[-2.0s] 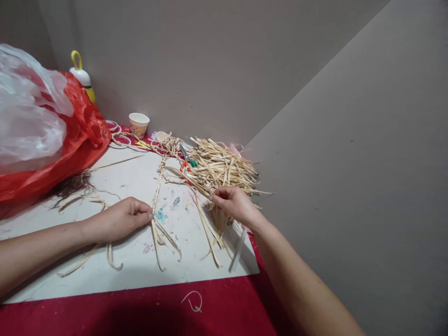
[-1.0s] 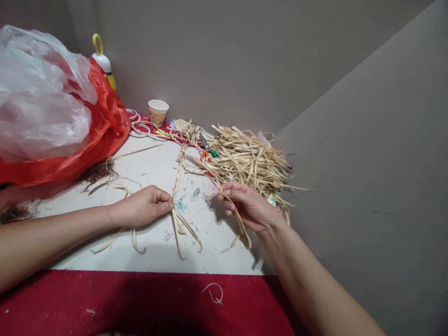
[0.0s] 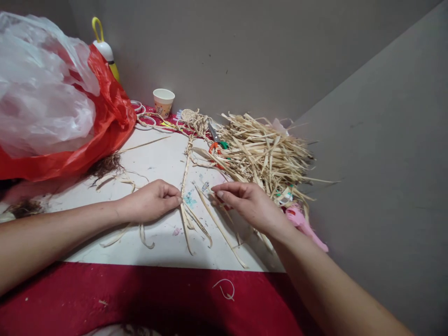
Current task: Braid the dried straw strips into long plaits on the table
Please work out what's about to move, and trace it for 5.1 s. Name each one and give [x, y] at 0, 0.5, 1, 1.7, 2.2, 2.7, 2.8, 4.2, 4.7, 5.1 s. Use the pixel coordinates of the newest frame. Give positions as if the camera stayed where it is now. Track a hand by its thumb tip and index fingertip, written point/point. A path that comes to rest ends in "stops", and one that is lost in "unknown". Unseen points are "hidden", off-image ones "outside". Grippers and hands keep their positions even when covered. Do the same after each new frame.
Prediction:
dried straw strip: [220, 227] [220, 232] [219, 227] [212, 241] [210, 246] [214, 244] [214, 238] hidden hidden hidden
left hand: [186, 202]/[172, 212] [186, 202]/[175, 213] [187, 202]/[176, 213] [185, 203]/[178, 214] [187, 202]/[179, 214] [187, 203]/[178, 213] [188, 203]/[181, 215] [190, 207]/[184, 216] [187, 204]/[180, 215] [186, 203]/[175, 212]
right hand: [216, 194]/[212, 193] [200, 199]/[205, 200] [205, 192]/[209, 196] [187, 205]/[190, 208] [188, 206]/[190, 206] [186, 205]/[191, 210] [186, 205]/[190, 208] [189, 203]/[195, 212] stops

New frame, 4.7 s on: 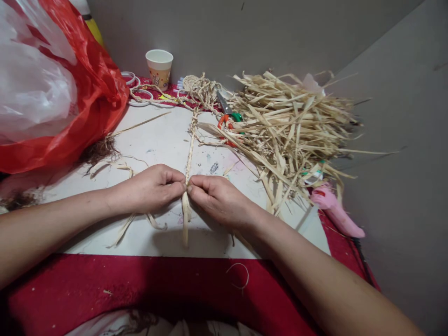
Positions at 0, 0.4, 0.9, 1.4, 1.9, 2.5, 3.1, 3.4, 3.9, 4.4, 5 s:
braided straw plait: [189, 162] [190, 163] [187, 164] [188, 165] [185, 167] [184, 170] [185, 166] [187, 166] [191, 157] [187, 167] [189, 170]
left hand: [189, 190]/[182, 204] [188, 190]/[175, 200] [186, 188]/[178, 203] [187, 191]/[183, 206] [185, 191]/[176, 208] [186, 193]/[170, 203] [187, 191]/[183, 205] [186, 191]/[180, 206] [190, 175]/[180, 189] [182, 195]/[180, 209] [194, 214]/[196, 217]
right hand: [191, 189]/[198, 200] [190, 189]/[197, 201] [189, 196]/[200, 210] [188, 195]/[190, 204] [177, 201]/[175, 214] [174, 206]/[180, 231] [179, 203]/[178, 201] [184, 192]/[186, 207] [188, 173]/[198, 192] [180, 189]/[188, 207] [181, 190]/[193, 207]

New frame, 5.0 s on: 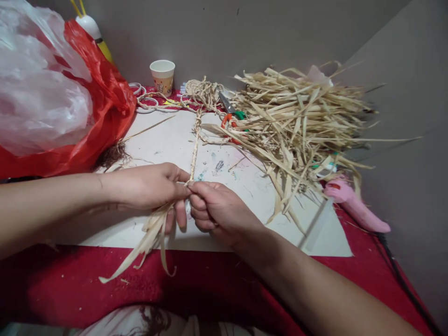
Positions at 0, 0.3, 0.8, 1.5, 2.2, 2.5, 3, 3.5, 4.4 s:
left hand: [199, 205]/[202, 209] [200, 206]/[200, 212] [184, 189]/[183, 188] [187, 189]/[185, 201] [191, 189]/[183, 198] [191, 189]/[183, 199] [191, 189]/[178, 196] [190, 184]/[183, 194] [182, 186]/[173, 197]
right hand: [187, 185]/[199, 200] [184, 185]/[201, 203] [186, 186]/[187, 197] [182, 189]/[185, 201] [189, 191]/[193, 205] [196, 191]/[202, 205] [189, 205]/[191, 216] [204, 173]/[203, 187] [188, 188]/[188, 204]

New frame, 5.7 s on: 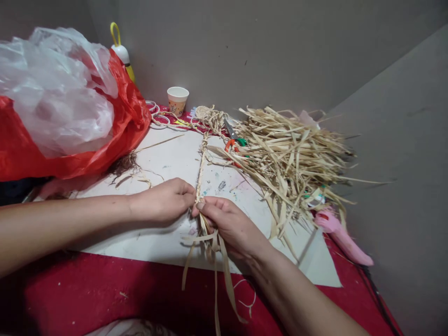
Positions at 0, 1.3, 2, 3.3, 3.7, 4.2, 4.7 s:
left hand: [195, 203]/[196, 218] [205, 206]/[195, 215] [211, 204]/[200, 213] [179, 222]/[180, 225] [185, 242]/[189, 231] [198, 215]/[198, 219] [202, 216]/[199, 225]
right hand: [196, 200]/[195, 214] [191, 226]/[188, 235] [202, 196]/[201, 216] [195, 203]/[210, 234] [192, 206]/[200, 229] [192, 205]/[206, 228] [194, 208]/[194, 222]

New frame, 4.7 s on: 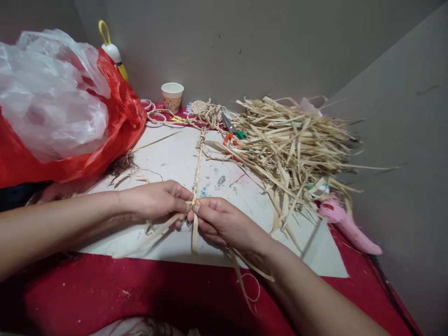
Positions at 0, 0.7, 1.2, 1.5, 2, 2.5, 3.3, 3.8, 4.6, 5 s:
left hand: [200, 213]/[197, 222] [195, 203]/[189, 219] [199, 204]/[193, 218] [200, 205]/[195, 216] [200, 206]/[190, 217] [203, 205]/[201, 216] stops
right hand: [191, 205]/[192, 219] [192, 209]/[193, 223] [197, 210]/[195, 224] [198, 209]/[199, 224] [195, 217]/[199, 235] [182, 265]/[203, 282] [257, 168]/[257, 171] [251, 163]/[249, 164] [293, 175]/[293, 180] [244, 162]/[240, 158]

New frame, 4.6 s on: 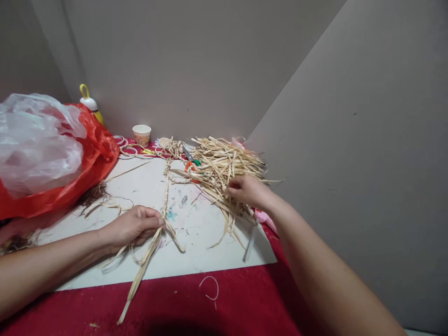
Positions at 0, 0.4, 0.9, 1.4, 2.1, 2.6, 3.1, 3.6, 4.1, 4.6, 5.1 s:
dried straw strip: hidden hidden hidden hidden hidden hidden hidden hidden [230, 213] [228, 210] [278, 216]
right hand: [229, 192]/[230, 196] [199, 186]/[198, 183] [201, 164]/[199, 165] [230, 177]/[212, 174] [206, 183]/[206, 187] [212, 193]/[214, 197] [218, 190]/[221, 191] [230, 199]/[232, 200] [218, 193]/[219, 197] [213, 189]/[212, 193] [246, 178]/[246, 181]

